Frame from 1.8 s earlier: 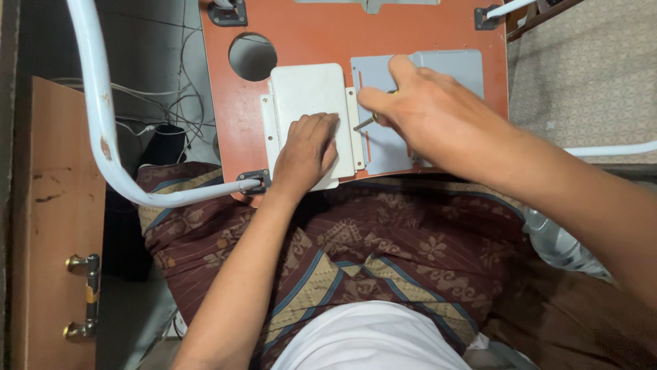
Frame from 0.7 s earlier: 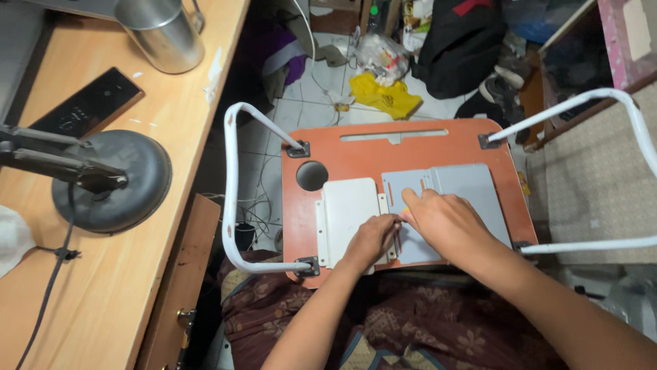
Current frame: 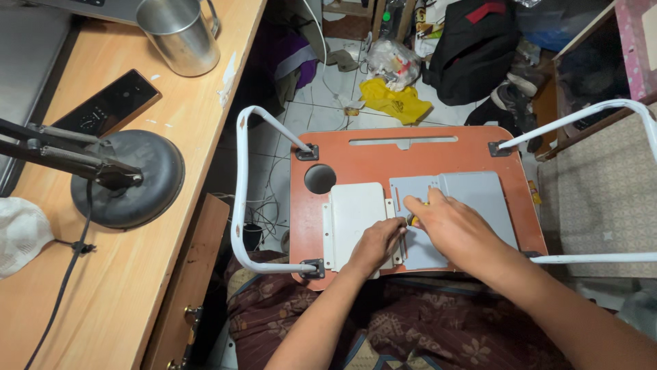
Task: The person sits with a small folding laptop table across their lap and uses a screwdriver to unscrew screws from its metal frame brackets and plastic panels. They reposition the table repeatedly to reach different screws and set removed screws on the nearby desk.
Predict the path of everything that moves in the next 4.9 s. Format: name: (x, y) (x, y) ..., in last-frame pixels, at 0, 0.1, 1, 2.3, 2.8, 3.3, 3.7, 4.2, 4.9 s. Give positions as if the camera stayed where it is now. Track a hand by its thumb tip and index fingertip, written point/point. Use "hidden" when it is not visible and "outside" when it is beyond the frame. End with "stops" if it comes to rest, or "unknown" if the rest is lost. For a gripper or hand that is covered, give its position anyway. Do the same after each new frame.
yellow and black screwdriver: (413, 220) (410, 220) (412, 220) (402, 211) (402, 221) (405, 209) (411, 204) (430, 207) (403, 198)
left hand: (404, 233)/(403, 225) (404, 232)/(402, 227) (406, 231)/(404, 222) (402, 233)/(400, 228) (383, 223)/(387, 211) (385, 223)/(388, 209) (382, 222)/(395, 211) (405, 234)/(408, 224) (408, 227)/(397, 222)
right hand: (419, 226)/(417, 209) (424, 227)/(409, 206) (406, 226)/(421, 212) (408, 227)/(394, 217) (405, 219)/(395, 205) (387, 213)/(403, 195) (427, 200)/(416, 187) (443, 185)/(429, 216) (421, 189)/(411, 181)

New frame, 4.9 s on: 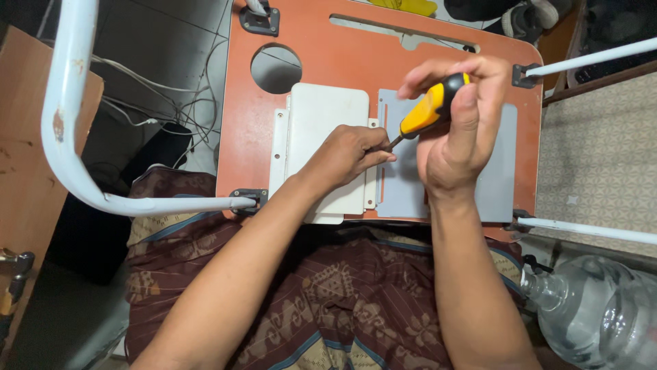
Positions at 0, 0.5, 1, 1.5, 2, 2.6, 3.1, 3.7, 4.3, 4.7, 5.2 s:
yellow and black screwdriver: (425, 111) (417, 123) (424, 115) (425, 124) (424, 110) (424, 100) (438, 117) (437, 125) (460, 139) hidden hidden
left hand: (395, 160)/(381, 150) (385, 162)/(394, 152) (390, 158)/(395, 149) (389, 163)/(388, 156) (396, 160)/(378, 150) (391, 151)/(392, 141) (397, 157)/(378, 145) (447, 152)/(525, 110) (500, 169)/(467, 122) (480, 153)/(479, 121) (482, 148)/(465, 121)
right hand: (471, 97)/(443, 84) (456, 118)/(428, 103) (474, 79)/(430, 96) (473, 83)/(421, 128) (478, 93)/(434, 124) (391, 138)/(415, 108) (405, 140)/(409, 131) (397, 149)/(407, 136) (408, 148)/(428, 128) (404, 149)/(411, 138) (401, 155)/(399, 149)

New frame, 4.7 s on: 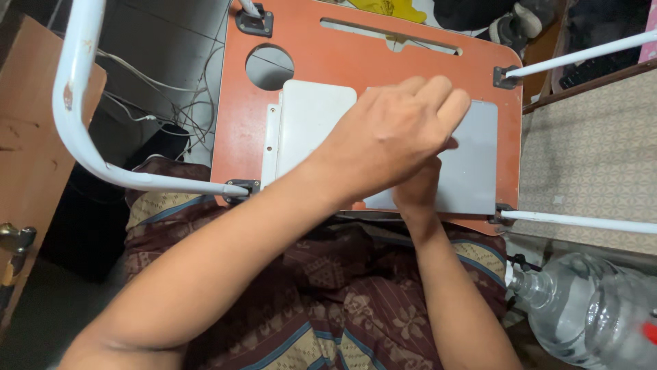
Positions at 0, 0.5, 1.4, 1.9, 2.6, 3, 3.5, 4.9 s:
yellow and black screwdriver: hidden hidden (462, 132) (435, 138) (418, 137) (413, 146) (425, 135) (482, 135)
left hand: (451, 140)/(446, 109) (451, 135)/(435, 110) (474, 161)/(499, 108) (473, 164)/(438, 104) (435, 162)/(425, 103) (357, 163)/(356, 149) (359, 153)/(355, 148) (365, 153)/(358, 146)
right hand: (389, 145)/(396, 135) (386, 152)/(384, 146) (392, 146)/(407, 135) (387, 151)/(410, 130) (390, 147)/(401, 139) (376, 151)/(386, 143) (382, 151)/(396, 137) (443, 140)/(465, 119)

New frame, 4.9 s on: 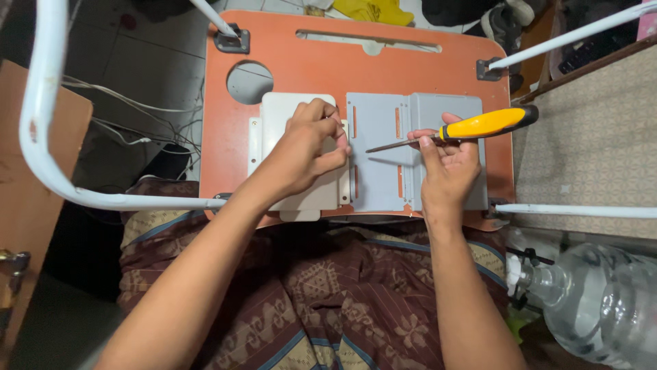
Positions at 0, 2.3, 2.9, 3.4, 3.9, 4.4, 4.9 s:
yellow and black screwdriver: (462, 129) (381, 137) (410, 127) (438, 147) (404, 182) (388, 185) (398, 183)
small metal screw: (346, 149) outside outside hidden hidden hidden hidden
left hand: (344, 157)/(337, 151) outside outside (316, 191)/(310, 182) (323, 191)/(326, 179) (352, 206)/(355, 194) (348, 209)/(348, 183)
right hand: (423, 137)/(444, 115) (410, 95)/(423, 84) (408, 96)/(419, 87) (406, 159)/(415, 147) (377, 192)/(383, 179) (363, 194)/(373, 177) (364, 193)/(374, 179)

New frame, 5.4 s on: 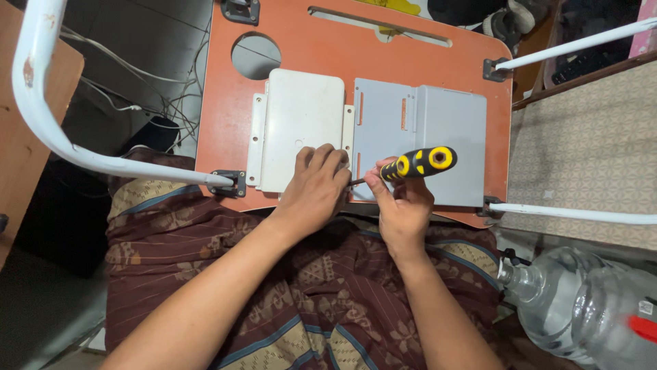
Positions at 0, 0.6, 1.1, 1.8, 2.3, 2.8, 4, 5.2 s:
yellow and black screwdriver: (409, 166) (429, 65) (406, 66) (382, 60) (376, 56) (386, 50) (383, 54) (380, 52)
left hand: (342, 190)/(344, 174) (312, 118)/(310, 97) (335, 110)/(339, 85) (365, 108)/(366, 98) (368, 109)/(367, 101) (370, 107)/(362, 100) (372, 109)/(356, 101) (372, 104)/(373, 92)
right hand: (369, 177)/(384, 161) (395, 87)/(422, 60) (381, 90)/(395, 66) outside/(403, 14) outside/(407, 45) outside/(402, 17) outside/(417, 42) outside/(406, 40)

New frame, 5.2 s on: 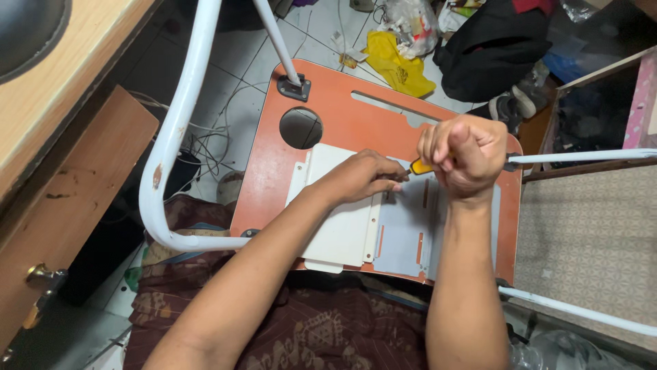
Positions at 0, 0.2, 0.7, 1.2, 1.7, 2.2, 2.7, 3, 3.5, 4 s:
yellow and black screwdriver: (422, 165) (431, 160) (436, 165) (432, 150) (430, 162) (448, 158) (437, 155) (435, 159) (430, 164) (429, 160)
left hand: (399, 190)/(400, 178) (398, 186)/(401, 180) (402, 187)/(396, 180) (402, 186)/(387, 175) (400, 186)/(395, 176) (398, 188)/(393, 182) (397, 185)/(393, 179) (399, 188)/(391, 181) (399, 188)/(392, 180) (394, 186)/(398, 177)
right hand: (467, 126)/(444, 157) (459, 138)/(434, 150) (481, 139)/(467, 141) (462, 123)/(439, 137) (467, 134)/(444, 159) (488, 124)/(440, 164) (458, 146)/(474, 122) (487, 119)/(447, 151) (418, 145)/(458, 152) (421, 171)/(443, 129)

